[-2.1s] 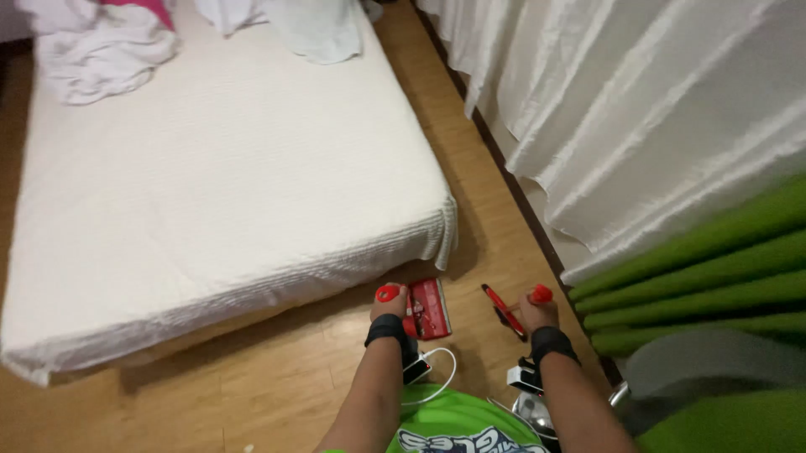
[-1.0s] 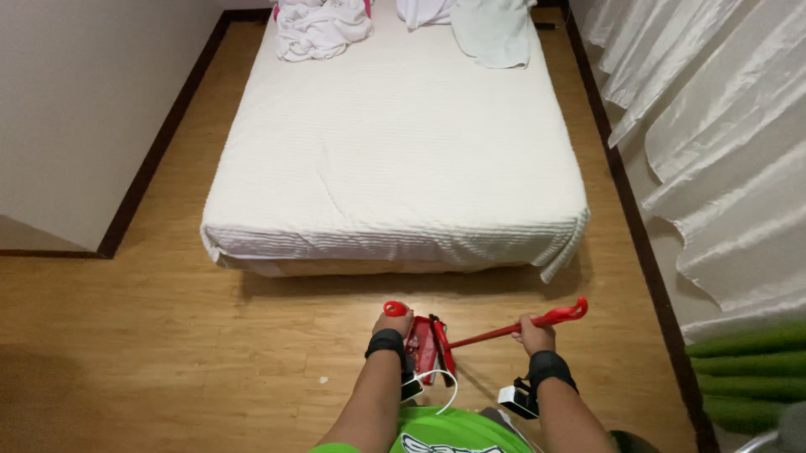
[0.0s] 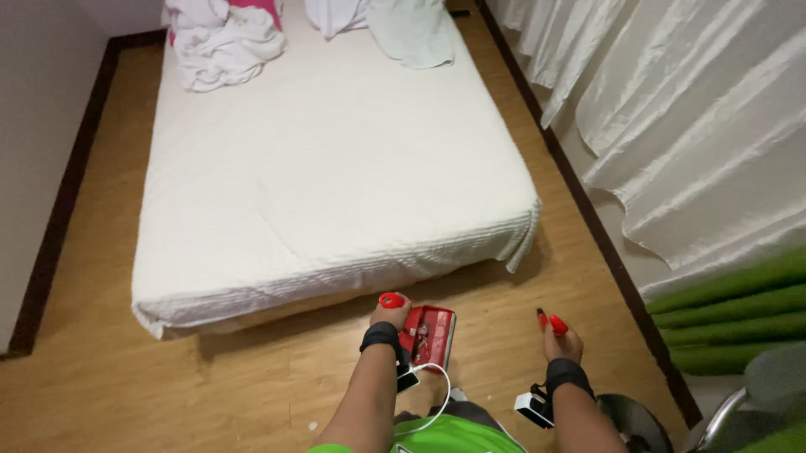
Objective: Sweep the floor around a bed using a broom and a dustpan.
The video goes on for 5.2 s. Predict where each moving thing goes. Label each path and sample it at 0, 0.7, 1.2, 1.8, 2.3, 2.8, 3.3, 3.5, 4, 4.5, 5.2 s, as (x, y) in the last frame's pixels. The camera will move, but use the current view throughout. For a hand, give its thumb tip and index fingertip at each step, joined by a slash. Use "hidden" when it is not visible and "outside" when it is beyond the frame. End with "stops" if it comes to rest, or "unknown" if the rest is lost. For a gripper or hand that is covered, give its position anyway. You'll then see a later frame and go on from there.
red long-handled dustpan: (427, 336) (409, 319) (390, 319) (397, 332) (399, 354) (358, 364) (315, 358) (313, 358) (299, 406) (264, 424) (136, 436)
red broom with black bristles: (550, 323) (485, 347) (431, 354) (480, 382) (509, 388) (475, 375) (376, 381) (376, 389) outside (343, 444) (178, 428)
left hand: (410, 302)/(404, 301) (404, 293)/(401, 292) (390, 294)/(385, 294) (391, 312)/(388, 320) (384, 336)/(379, 334) (338, 348)/(335, 348) (295, 344)/(294, 344) (292, 343)/(292, 344) (285, 387)/(284, 385) (244, 408)/(245, 407) (115, 419)/(119, 417)
right hand: (549, 320)/(554, 325) (505, 340)/(508, 345) (453, 360)/(449, 362) (493, 380)/(494, 384) (536, 379)/(539, 384) (493, 365)/(493, 374) (401, 376)/(396, 378) (399, 391)/(394, 394) outside (365, 433)/(366, 445) (196, 414)/(195, 423)

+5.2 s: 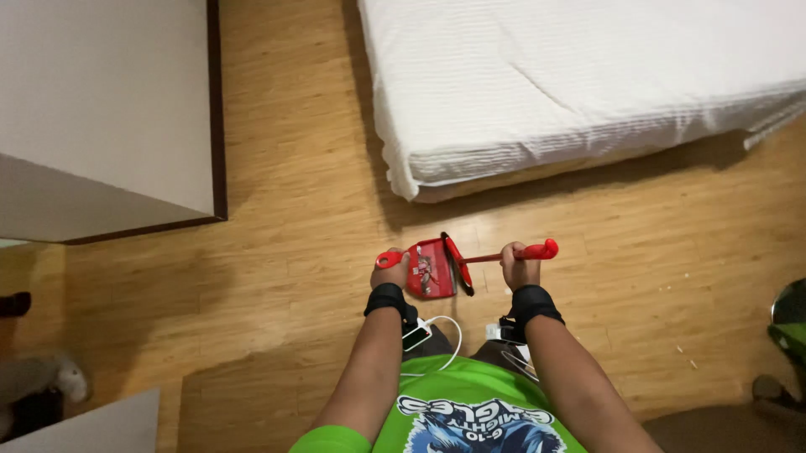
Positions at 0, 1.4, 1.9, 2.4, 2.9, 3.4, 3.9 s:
red long-handled dustpan: (427, 269) (357, 249) (334, 244) (303, 231) (250, 228) (231, 210) (245, 167)
red broom with black bristles: (487, 258) (413, 228) (400, 233) (397, 218) (302, 212) (300, 173) (321, 122)
left hand: (408, 253)/(403, 253) (337, 229)/(334, 229) (320, 222)/(319, 221) (283, 210)/(282, 210) (225, 212)/(227, 213) (202, 189)/(206, 196) (221, 154)/(221, 158)
right hand: (509, 245)/(504, 254) (426, 209)/(432, 218) (419, 221)/(422, 228) (413, 200)/(418, 205) (316, 196)/(321, 205) (309, 171)/(314, 173) (327, 110)/(332, 114)

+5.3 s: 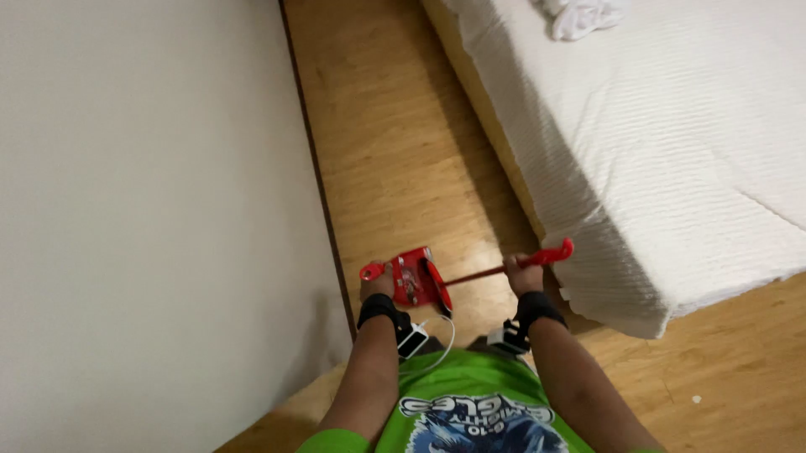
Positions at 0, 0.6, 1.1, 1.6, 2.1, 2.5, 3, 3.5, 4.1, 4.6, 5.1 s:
red long-handled dustpan: (411, 277) (400, 261) (410, 242) (421, 200) (419, 161) (393, 152) (356, 143) (376, 132) (393, 70) (379, 46) (339, 49)
red broom with black bristles: (480, 274) (488, 201) (449, 173) (483, 152) (519, 163) (463, 149) (413, 101) (454, 63) (463, 60) (470, 64) (405, 63)
left hand: (390, 265)/(384, 266) (371, 249)/(366, 256) (370, 234)/(371, 243) (396, 184)/(389, 192) (402, 139)/(394, 143) (373, 136)/(367, 141) (329, 144)/(329, 152) (349, 121)/(345, 135) (377, 49)/(371, 65) (373, 22)/(370, 41) (328, 25)/(323, 42)
right hand: (508, 258)/(508, 261) (490, 181)/(500, 188) (446, 148)/(449, 153) (489, 126)/(497, 133) (525, 148)/(528, 156) (478, 135)/(482, 144) (425, 86)/(426, 96) (453, 51)/(460, 58) (472, 43)/(477, 53) (486, 45)/(491, 60) (435, 37)/(434, 53)

